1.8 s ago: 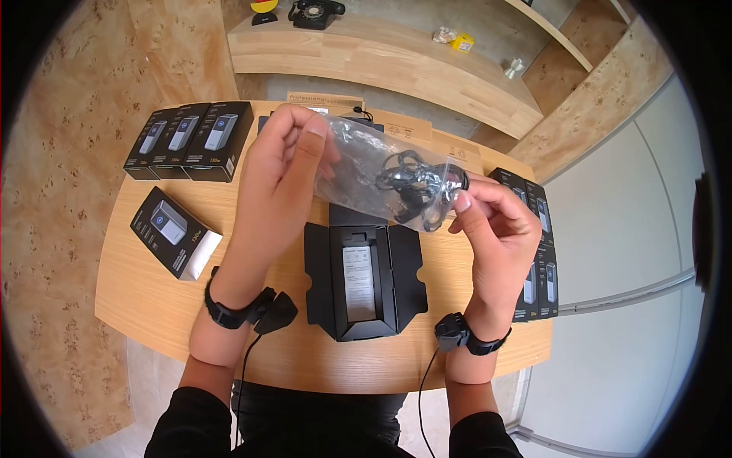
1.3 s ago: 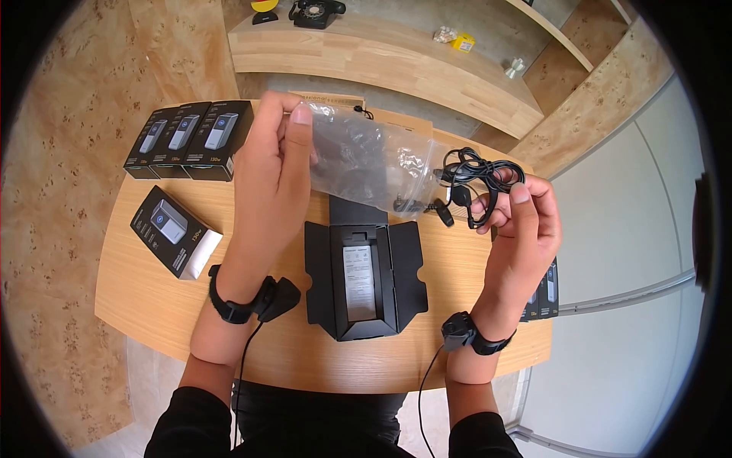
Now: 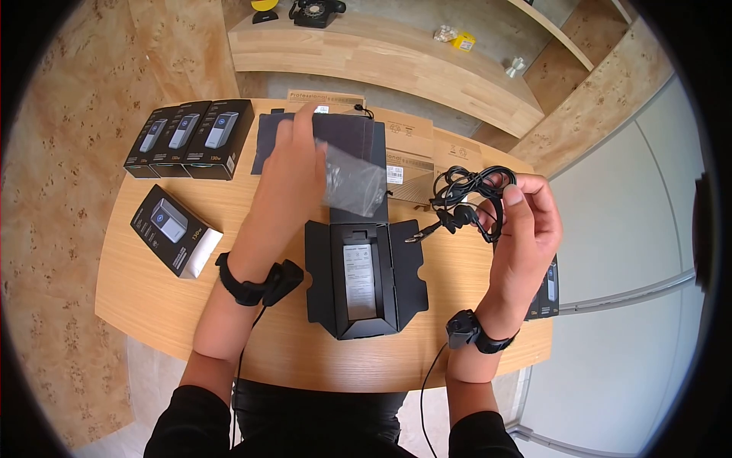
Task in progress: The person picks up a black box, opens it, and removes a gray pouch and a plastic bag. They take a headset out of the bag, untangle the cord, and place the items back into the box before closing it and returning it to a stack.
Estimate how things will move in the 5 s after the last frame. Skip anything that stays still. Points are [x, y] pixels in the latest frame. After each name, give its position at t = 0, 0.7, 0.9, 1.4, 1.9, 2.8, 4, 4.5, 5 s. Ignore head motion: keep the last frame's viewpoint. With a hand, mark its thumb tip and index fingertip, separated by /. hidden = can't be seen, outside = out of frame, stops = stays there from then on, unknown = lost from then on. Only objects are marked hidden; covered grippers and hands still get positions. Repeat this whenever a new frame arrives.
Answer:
clear plastic zip bag: [349, 183] [345, 206] stops
black wired headset: hidden [406, 211] [404, 208] [396, 184] [381, 172] [370, 175] [392, 188] [392, 169] [401, 234]
left hand: [320, 145]/[315, 116] [392, 242]/[399, 196] [391, 234]/[397, 195] [386, 195]/[387, 163] [369, 155]/[366, 139] [363, 146]/[360, 140] [382, 177]/[380, 179] [360, 147]/[383, 135] [378, 201]/[387, 213]

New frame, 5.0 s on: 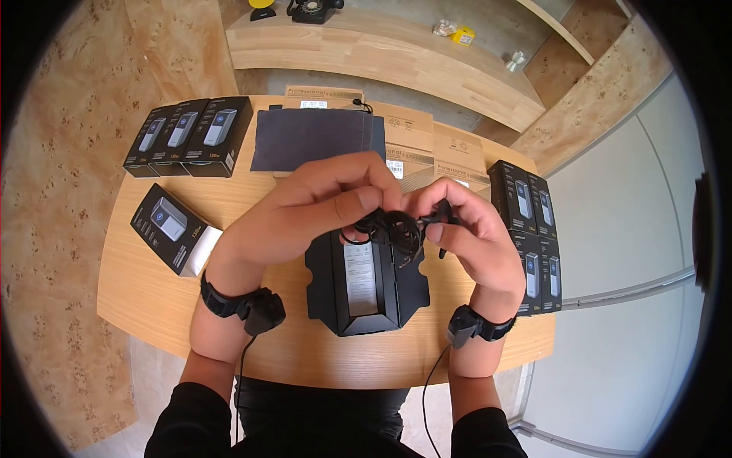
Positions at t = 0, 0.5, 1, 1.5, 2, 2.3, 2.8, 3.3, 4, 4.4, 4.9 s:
black wired headset: [400, 229] [409, 232] [407, 218] [389, 184] [394, 179] [399, 178] [408, 189] [412, 200] [425, 196] [430, 191] [430, 180]
left hand: [376, 195]/[385, 207] [386, 248]/[387, 239] [384, 214]/[378, 200] [372, 174]/[383, 164] [385, 170]/[392, 140] [382, 185]/[400, 150] [398, 191]/[411, 166] [409, 185]/[403, 185] [392, 193]/[411, 163] [396, 176]/[403, 156] [406, 182]/[412, 181]
right hand: [426, 234]/[417, 210] [435, 218]/[429, 198] [414, 240]/[421, 198] [405, 252]/[394, 225] [420, 222]/[429, 199] [424, 209]/[436, 176] [408, 212]/[428, 166] [401, 222]/[421, 162] [434, 211]/[438, 169] [410, 211]/[429, 145] [417, 211]/[441, 153]

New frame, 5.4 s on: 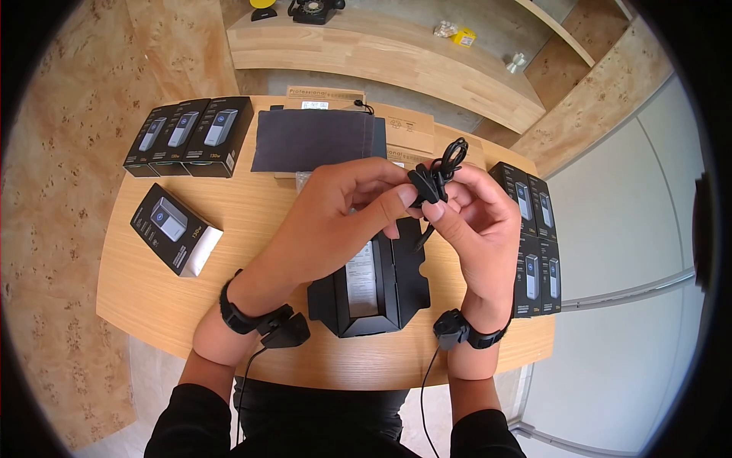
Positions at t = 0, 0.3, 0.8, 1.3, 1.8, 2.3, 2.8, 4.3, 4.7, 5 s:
clear plastic zip bag: [352, 208] [352, 208] [352, 208] [352, 208] [352, 208] [352, 208] [365, 204] [390, 213] stops
black wired headset: [433, 181] [427, 184] [417, 203] [403, 210] [387, 184] [406, 189] [433, 184] [428, 207] [416, 203] [404, 208]
left hand: [412, 191]/[420, 192] [414, 213]/[405, 195] [404, 211]/[398, 177] [398, 215]/[395, 193] [371, 150]/[375, 158] [380, 156]/[380, 173] [365, 226]/[372, 166] [403, 238]/[421, 176] stops
right hand: [423, 210]/[435, 162] [423, 206]/[435, 165] [402, 227]/[417, 171] [395, 235]/[409, 177] [397, 225]/[404, 178] [412, 205]/[412, 168] [442, 196]/[442, 168] [426, 212]/[440, 182] [427, 214]/[435, 189] [424, 212]/[431, 191]

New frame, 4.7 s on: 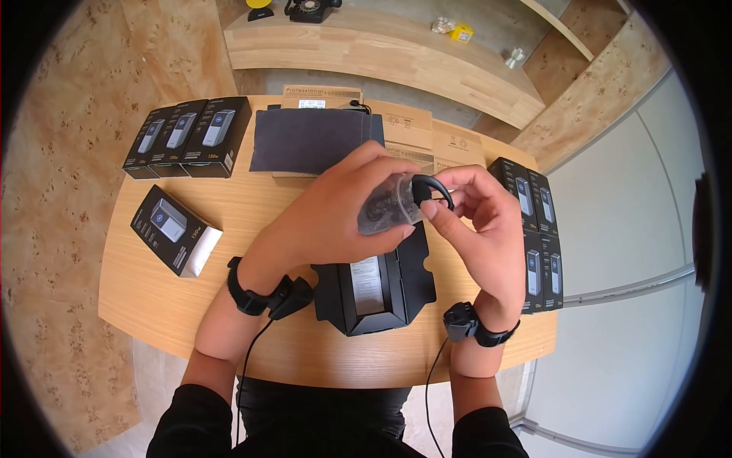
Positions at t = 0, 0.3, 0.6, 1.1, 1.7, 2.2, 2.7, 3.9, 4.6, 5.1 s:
clear plastic zip bag: [387, 206] [385, 206] [386, 207] [383, 209] [390, 220] [366, 231] [385, 204] [398, 206] stops
black wired headset: [414, 199] [402, 204] [395, 207] [384, 210] [390, 225] [366, 234] [380, 210] [398, 208] [397, 210] [401, 216]
left hand: [402, 231]/[418, 171] [402, 231]/[420, 169] [402, 230]/[421, 169] [401, 224]/[421, 170] [395, 178]/[403, 155] [392, 189]/[395, 180] [389, 165]/[386, 158] [378, 174]/[375, 166] [382, 178]/[372, 174] [391, 190]/[379, 178]
right hand: [425, 210]/[433, 185] [422, 208]/[429, 187] [429, 203]/[432, 185] [420, 213]/[412, 196] [431, 201]/[434, 195] [414, 224]/[419, 217] [437, 193]/[441, 183] stops

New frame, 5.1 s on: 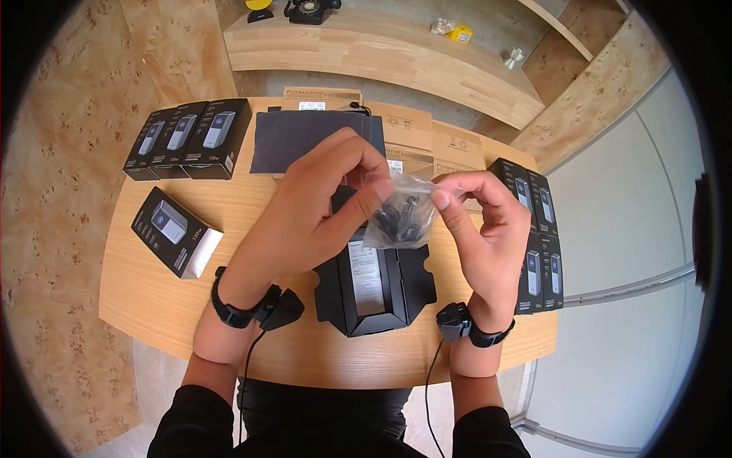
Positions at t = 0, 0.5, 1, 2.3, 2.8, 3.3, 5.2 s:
left hand: [391, 192]/[378, 180] [397, 205]/[390, 197] [395, 197]/[390, 185] stops
right hand: [433, 194]/[439, 190] [420, 205]/[427, 196] stops

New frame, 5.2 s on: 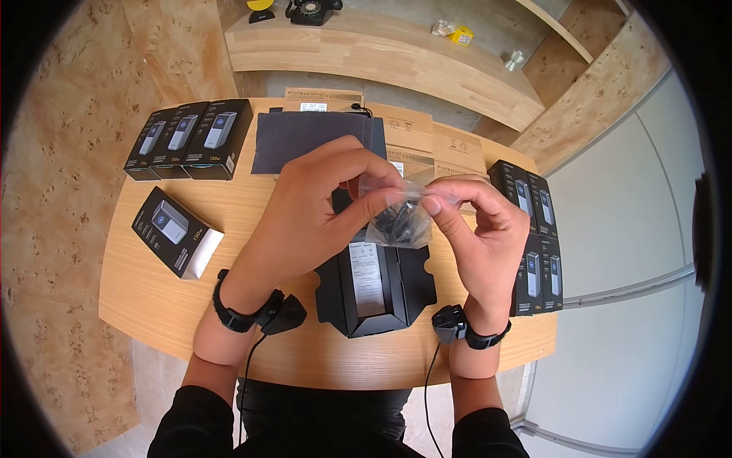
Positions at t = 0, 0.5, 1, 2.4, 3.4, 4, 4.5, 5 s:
left hand: [395, 198]/[393, 188] [395, 198]/[391, 188] [396, 200]/[391, 191] [398, 208]/[392, 197] [399, 197]/[387, 191] [402, 210]/[396, 200] [397, 198]/[389, 185] [385, 184]/[375, 183]
right hand: [423, 204]/[427, 191] [422, 204]/[429, 193] [421, 205]/[428, 197] [424, 207]/[432, 195] [426, 206]/[435, 196] [418, 210]/[428, 202] [444, 194]/[453, 189] [450, 199]/[461, 189]

